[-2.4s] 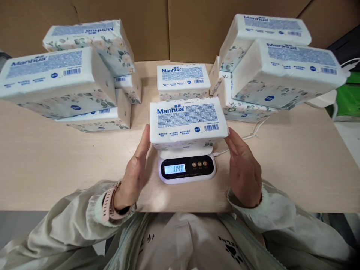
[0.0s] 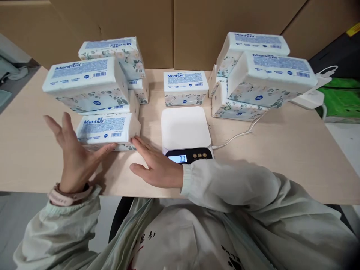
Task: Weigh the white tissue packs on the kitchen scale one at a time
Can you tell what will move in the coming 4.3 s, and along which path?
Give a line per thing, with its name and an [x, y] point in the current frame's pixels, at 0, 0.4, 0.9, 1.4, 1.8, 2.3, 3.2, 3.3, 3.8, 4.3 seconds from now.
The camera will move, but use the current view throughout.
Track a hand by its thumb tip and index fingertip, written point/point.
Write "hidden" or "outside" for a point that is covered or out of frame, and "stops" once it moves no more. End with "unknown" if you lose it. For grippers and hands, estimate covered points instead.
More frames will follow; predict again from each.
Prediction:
white Manhua tissue pack: [108, 131] [115, 110] [116, 104] stops
white Manhua tissue pack: [186, 87] [186, 87] [185, 87] [186, 102] [189, 114] stops
left hand: [121, 150]/[70, 114] [118, 118]/[78, 84] [162, 74]/[172, 78] [150, 110]/[173, 99] [144, 132]/[159, 112] [143, 130]/[159, 112] [144, 135]/[162, 113] [145, 135]/[161, 112] [146, 138]/[162, 112] [158, 133]/[169, 108]
right hand: [128, 164]/[130, 138] [167, 133]/[163, 106] [202, 86]/[207, 74] [213, 126]/[211, 99] [227, 136]/[227, 113] [236, 136]/[229, 114] [238, 136]/[229, 116] [239, 136]/[230, 116] [238, 133]/[230, 115] [224, 130]/[218, 109]

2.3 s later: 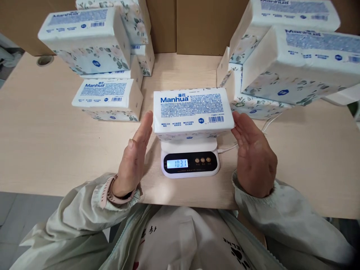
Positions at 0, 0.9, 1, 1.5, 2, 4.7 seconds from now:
white Manhua tissue pack: [192, 114] [192, 114] [192, 114] [192, 114] [194, 117] [79, 73]
white Manhua tissue pack: [301, 65] [301, 65] [301, 65] [301, 65] [301, 65] [191, 113]
left hand: [133, 138]/[155, 111] [135, 145]/[157, 114] [135, 144]/[157, 113] [136, 148]/[157, 113] [152, 143]/[167, 108] [137, 135]/[148, 113]
right hand: [250, 144]/[244, 116] [254, 145]/[244, 118] [254, 145]/[245, 118] [254, 141]/[245, 118] [236, 135]/[229, 107] [252, 145]/[235, 122]

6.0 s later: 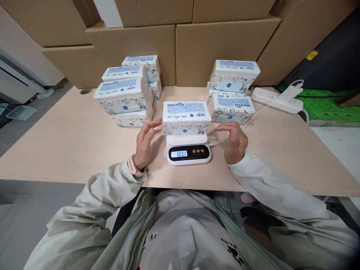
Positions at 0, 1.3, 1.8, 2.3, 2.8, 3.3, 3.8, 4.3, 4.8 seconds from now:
white Manhua tissue pack: [186, 117] [183, 98] [183, 89] stops
white Manhua tissue pack: [231, 108] [231, 108] [231, 108] [205, 101] [190, 116] stops
left hand: [153, 128]/[159, 123] [177, 101]/[170, 89] unknown

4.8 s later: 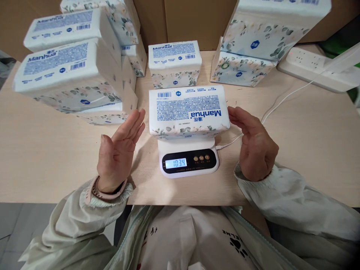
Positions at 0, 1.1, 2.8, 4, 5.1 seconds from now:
white Manhua tissue pack: [188, 113] [188, 114] [172, 30] stops
white Manhua tissue pack: [273, 26] [273, 26] [264, 46] [189, 113] [189, 113]
left hand: [98, 131]/[140, 114] [156, 139]/[155, 110] unknown
right hand: [251, 139]/[237, 110] [216, 141]/[228, 105] [322, 92]/[323, 26] [255, 137]/[245, 105] [253, 141]/[240, 113]

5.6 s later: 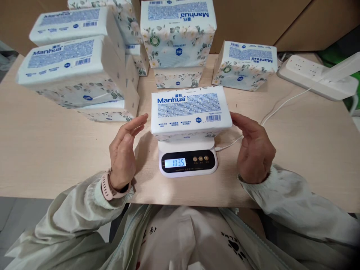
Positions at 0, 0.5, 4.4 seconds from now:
left hand: [130, 133]/[142, 118] [134, 136]/[143, 117] [138, 143]/[143, 115]

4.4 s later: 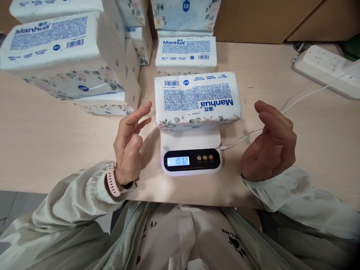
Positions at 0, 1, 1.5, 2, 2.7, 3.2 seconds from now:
white Manhua tissue pack: [197, 101] [197, 101] [197, 101] [197, 101] [195, 23] [196, 3]
left hand: [140, 141]/[146, 110] [136, 142]/[144, 109] [136, 142]/[143, 109] [145, 137]/[147, 105] [169, 47]/[162, 27] unknown

